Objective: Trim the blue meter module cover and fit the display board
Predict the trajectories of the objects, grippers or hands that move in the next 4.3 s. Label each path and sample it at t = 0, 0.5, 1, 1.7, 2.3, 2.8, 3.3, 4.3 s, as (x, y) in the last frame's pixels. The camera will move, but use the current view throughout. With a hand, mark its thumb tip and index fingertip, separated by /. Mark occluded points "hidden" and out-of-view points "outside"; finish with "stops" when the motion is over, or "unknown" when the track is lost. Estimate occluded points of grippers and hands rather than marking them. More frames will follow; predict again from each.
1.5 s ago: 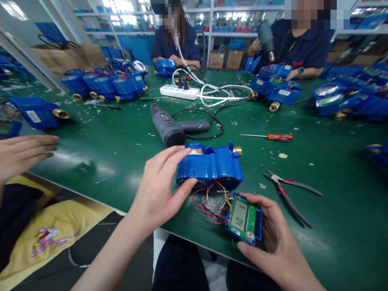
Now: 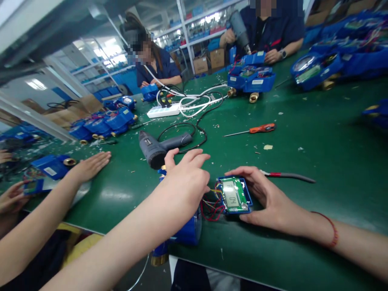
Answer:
blue water meter body with brass fittings: (181, 212) (181, 212) (181, 212) (181, 212) (181, 212) (181, 212) (169, 201) (173, 196)
blue module cover with LCD display board: (235, 195) (235, 196) (236, 196) (236, 198) (233, 208) (235, 196) (232, 203) (229, 206)
left hand: (205, 180)/(205, 188) (202, 173)/(204, 184) (204, 205)/(214, 199) (211, 219)/(218, 223) (209, 237)/(220, 240) (244, 268)/outside (196, 214)/(197, 206) (210, 209)/(209, 198)
right hand: (239, 216)/(232, 176) (240, 217)/(232, 178) (239, 218)/(233, 178) (241, 219)/(233, 178) (239, 236)/(229, 188) (240, 220)/(234, 178) (237, 223)/(230, 184) (234, 222)/(228, 186)

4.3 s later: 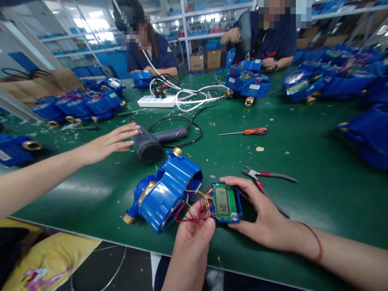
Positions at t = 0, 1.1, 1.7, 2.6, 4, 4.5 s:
blue module cover with LCD display board: (226, 203) (225, 201) (224, 200) (223, 197) (222, 208) (196, 214)
left hand: (208, 205)/(205, 195) (221, 221)/(207, 213) (221, 215)/(223, 228) (208, 213)/(204, 216) (210, 207)/(208, 197) (208, 215)/(213, 213)
right hand: (228, 218)/(226, 183) (229, 219)/(223, 180) (228, 218)/(222, 180) (226, 216)/(221, 176) (236, 235)/(232, 187) (238, 200)/(229, 185)

